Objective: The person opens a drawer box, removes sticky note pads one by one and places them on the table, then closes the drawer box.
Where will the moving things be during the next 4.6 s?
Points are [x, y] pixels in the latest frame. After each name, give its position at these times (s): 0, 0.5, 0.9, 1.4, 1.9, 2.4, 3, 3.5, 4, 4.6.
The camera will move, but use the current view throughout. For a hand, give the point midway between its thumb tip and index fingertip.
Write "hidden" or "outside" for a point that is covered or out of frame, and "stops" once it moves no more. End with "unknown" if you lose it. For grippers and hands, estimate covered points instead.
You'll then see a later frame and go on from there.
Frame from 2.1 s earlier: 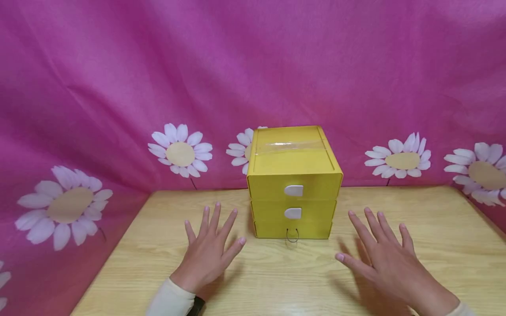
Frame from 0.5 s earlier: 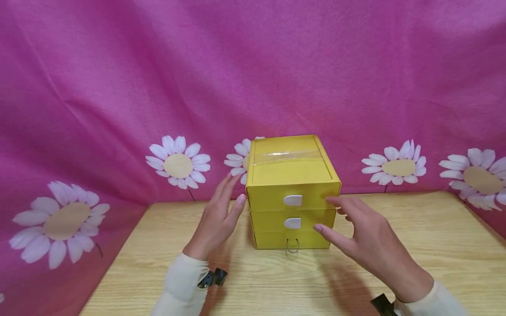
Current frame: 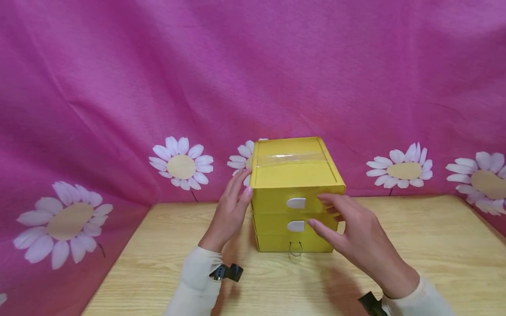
right hand: [314, 208] [307, 205] [305, 203] [305, 202] [307, 201] [307, 202] [307, 204] [307, 206] [307, 210] [308, 215]

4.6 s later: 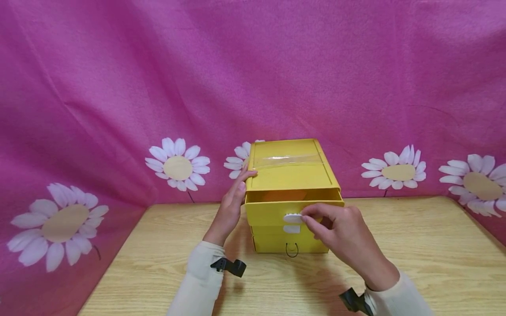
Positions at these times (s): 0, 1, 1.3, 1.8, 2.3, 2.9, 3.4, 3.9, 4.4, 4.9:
yellow drawer with white handle: [294, 209] [294, 212] [294, 214] [294, 216] [294, 219] [294, 223] [295, 224] [297, 226] stops
right hand: [303, 216] [304, 223] [304, 224] [303, 229] [305, 234] [304, 240] [306, 240] [308, 242] stops

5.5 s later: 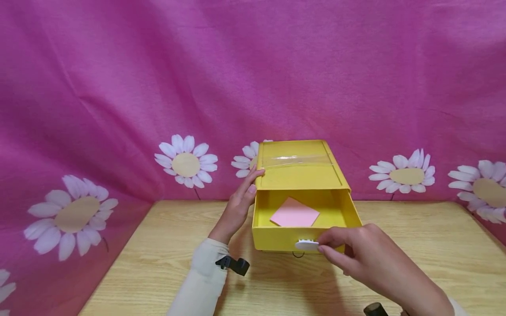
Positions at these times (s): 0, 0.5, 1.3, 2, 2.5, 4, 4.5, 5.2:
right hand: [318, 246] [323, 247] [318, 222] [302, 211] [301, 216] [295, 220] [301, 219] [300, 215]

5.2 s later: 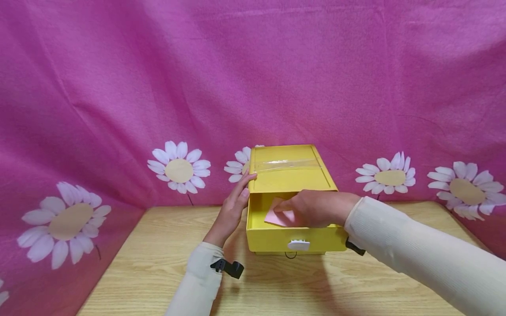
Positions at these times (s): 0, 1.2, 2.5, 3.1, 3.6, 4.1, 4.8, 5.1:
pink sticky note pad: [282, 215] [284, 216] [288, 217] [295, 214] [317, 208] [343, 206] [375, 206] [381, 211]
right hand: [292, 215] [293, 218] [297, 219] [303, 216] [323, 211] [349, 210] [376, 209] [381, 212]

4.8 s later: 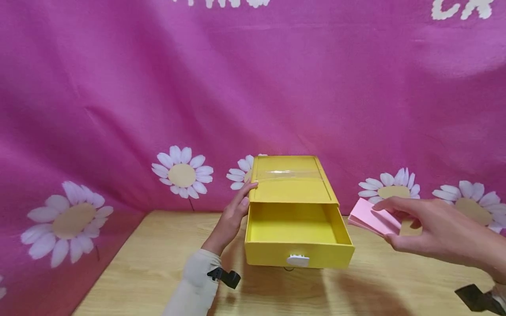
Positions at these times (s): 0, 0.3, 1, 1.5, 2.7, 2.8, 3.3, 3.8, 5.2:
pink sticky note pad: [375, 219] [378, 223] [393, 245] [394, 257] [393, 274] [391, 273] [386, 274] stops
right hand: [376, 222] [381, 226] [391, 246] [393, 259] [388, 276] [387, 278] [385, 283] [385, 285] [384, 280]

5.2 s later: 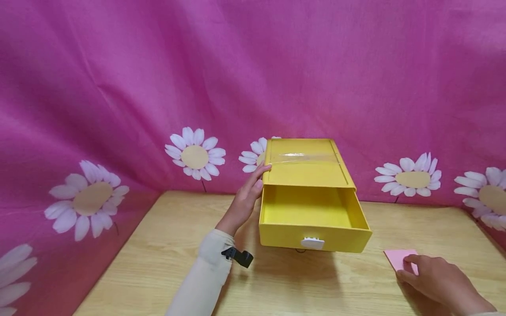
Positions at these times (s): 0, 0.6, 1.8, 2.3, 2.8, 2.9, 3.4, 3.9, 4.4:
right hand: [397, 267] [399, 261] [368, 258] [347, 265] [338, 257] [335, 256] [326, 245] stops

